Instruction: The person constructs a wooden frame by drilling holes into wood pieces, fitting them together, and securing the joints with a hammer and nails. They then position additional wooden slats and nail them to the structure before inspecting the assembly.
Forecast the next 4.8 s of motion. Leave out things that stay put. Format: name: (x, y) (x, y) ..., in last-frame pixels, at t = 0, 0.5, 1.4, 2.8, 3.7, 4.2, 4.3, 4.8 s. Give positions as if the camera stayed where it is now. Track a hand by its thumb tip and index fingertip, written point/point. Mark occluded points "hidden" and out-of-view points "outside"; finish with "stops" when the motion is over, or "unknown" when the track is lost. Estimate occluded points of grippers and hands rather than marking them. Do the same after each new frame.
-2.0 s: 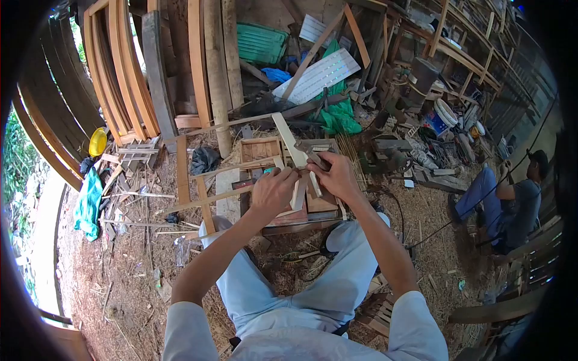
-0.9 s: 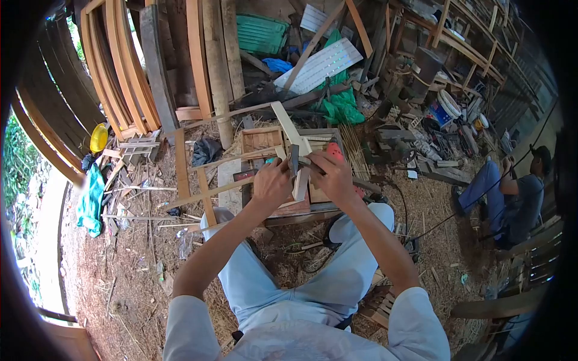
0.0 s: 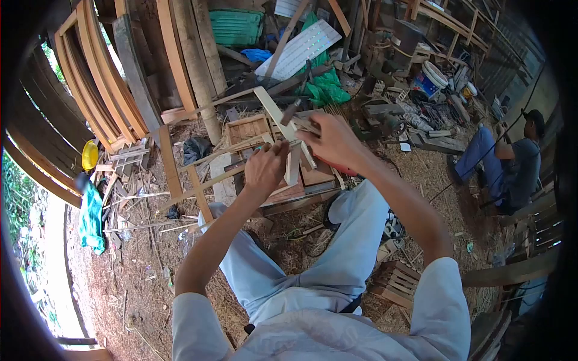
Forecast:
hammer with wooden handle: (321, 133) (315, 137) (310, 144) (319, 157) (317, 155) (313, 150) stops
right hand: (300, 131)/(308, 125) (298, 137)/(304, 134) (293, 140)/(302, 139) (292, 145)/(295, 141) stops

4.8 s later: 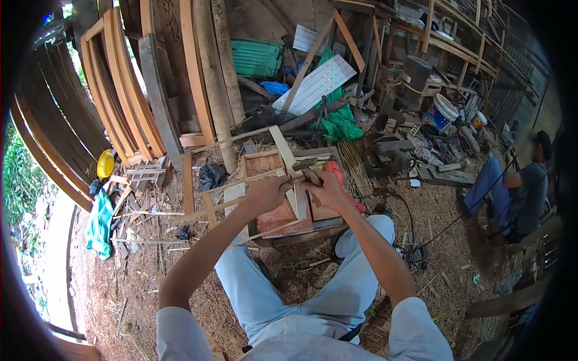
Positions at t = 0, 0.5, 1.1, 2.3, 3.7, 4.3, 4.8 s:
hammer with wooden handle: (322, 187) (336, 187) (325, 181) (340, 182) (344, 185) (344, 195) (342, 188)
right hand: (302, 182)/(304, 178) (313, 171)/(315, 168) (307, 175)/(314, 177) (317, 177)/(317, 168) (324, 179)/(322, 171) (320, 183)/(319, 175) (319, 189)/(319, 170)

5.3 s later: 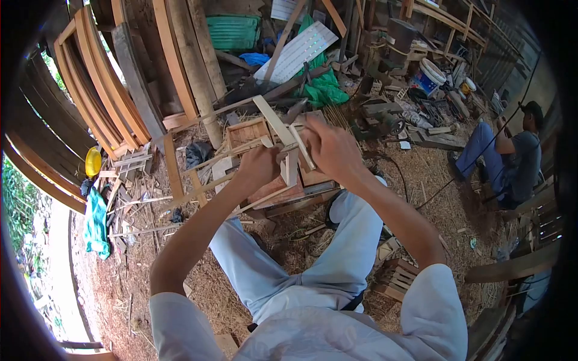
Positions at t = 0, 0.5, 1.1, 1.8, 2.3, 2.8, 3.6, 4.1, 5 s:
hammer with wooden handle: (331, 142) (329, 145) (327, 157) (326, 145) (331, 146) (332, 145) (322, 145) (305, 157) (305, 164)
left hand: (278, 152)/(276, 150) (274, 154)/(271, 153) (275, 152)/(273, 151) (277, 152)/(275, 150) (275, 154)/(273, 152) (271, 155)/(266, 153) (275, 154)/(272, 152) (277, 156)/(270, 155) (268, 166)/(265, 158)
right hand: (308, 134)/(307, 127) (304, 141)/(303, 129) (301, 145)/(302, 130) (304, 148)/(302, 129) (303, 141)/(300, 131) (304, 134)/(302, 124) (304, 135)/(305, 121) (309, 153)/(307, 148) (330, 150)/(334, 139)

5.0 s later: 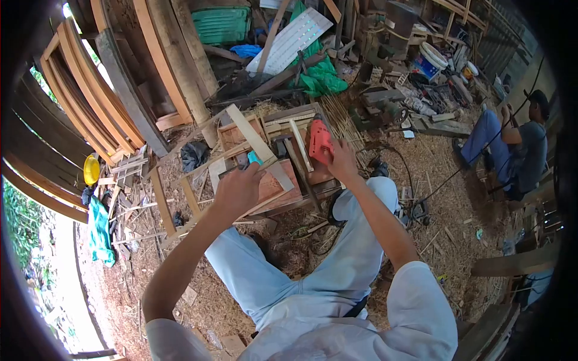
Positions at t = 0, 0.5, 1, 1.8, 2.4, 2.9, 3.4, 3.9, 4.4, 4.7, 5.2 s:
wooden slat frame: (219, 176) (224, 173) (217, 171) (218, 171) (220, 170) (219, 172) (222, 163) (220, 169) (225, 169) stops
hammer with wooden handle: (301, 170) (304, 167) (314, 164) (298, 188) (298, 191) (302, 183) (294, 157) (297, 171) (310, 162) (314, 163) (308, 176)
left hand: (260, 174)/(256, 165) (264, 168)/(259, 162) (268, 167)/(260, 166) (270, 166)/(263, 164) (269, 166)/(264, 165) (266, 170)/(261, 168) (268, 168)/(266, 160) (279, 171)/(270, 166) (289, 173)/(280, 163) (287, 172)/(276, 169) (289, 170)/(283, 167)
right hand: (329, 148)/(333, 135) (303, 173)/(308, 162) (307, 174)/(303, 157) (304, 186)/(305, 179) (295, 184)/(300, 172) (292, 173)/(295, 159) (289, 160)/(291, 150) (296, 158)/(292, 150) (303, 158)/(298, 151) (302, 160)/(297, 152) (332, 160)/(329, 139)

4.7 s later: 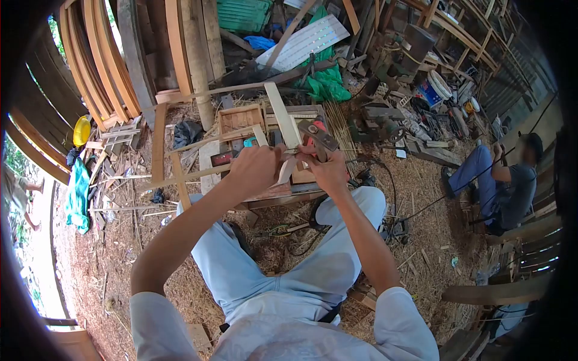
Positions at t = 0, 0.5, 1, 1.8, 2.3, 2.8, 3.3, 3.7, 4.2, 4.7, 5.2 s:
wooden slat frame: (224, 145) (225, 145) (225, 150) (221, 155) (222, 156) (221, 159) (223, 158) (218, 160) (217, 160) (220, 153) (213, 141)
hammer with wooden handle: (322, 152) (333, 154) (336, 160) (344, 162) (338, 168) (337, 177) (339, 178) (336, 161) (331, 168) (317, 174) (300, 184)
left hand: (286, 162)/(274, 157) (288, 161)/(281, 157) (286, 160)/(283, 155) (284, 161)/(282, 152) (282, 161)/(279, 155) (280, 161)/(276, 154) (282, 157)/(277, 153) (275, 158)/(272, 151) (278, 162)/(272, 160) (281, 159)/(272, 153) (262, 150)/(252, 148)
right hand: (301, 154)/(298, 145) (334, 156)/(334, 136) (334, 168)/(330, 141) (335, 169)/(333, 139) (335, 171)/(330, 140) (330, 170)/(323, 145) (331, 173)/(322, 137) (325, 169)/(318, 136) (325, 171)/(317, 141) (303, 169)/(305, 162) (290, 178)/(292, 171)

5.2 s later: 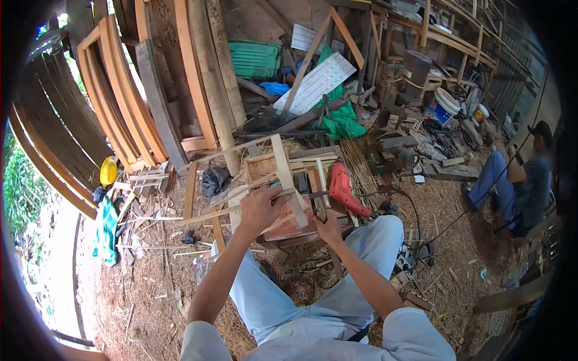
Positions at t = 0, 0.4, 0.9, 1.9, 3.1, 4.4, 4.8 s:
wooden slat frame: (246, 188) (244, 196) (239, 189) (241, 174) (295, 193) (267, 171) (271, 185)
hammer with wooden handle: (325, 221) (321, 208) (305, 197) (307, 140) (256, 173) (248, 201) (252, 207)
left hand: (289, 193)/(280, 193) (257, 193)/(254, 191) (215, 181)/(212, 177) (182, 187)/(194, 193) (243, 216)/(253, 208) (234, 212)/(232, 207) (233, 212)/(232, 209)
right hand: (315, 216)/(317, 210) (306, 202)/(306, 198) (287, 182)/(288, 172) (282, 129)/(285, 115) (242, 176)/(241, 166) (247, 203)/(240, 200) (247, 205)/(238, 202)

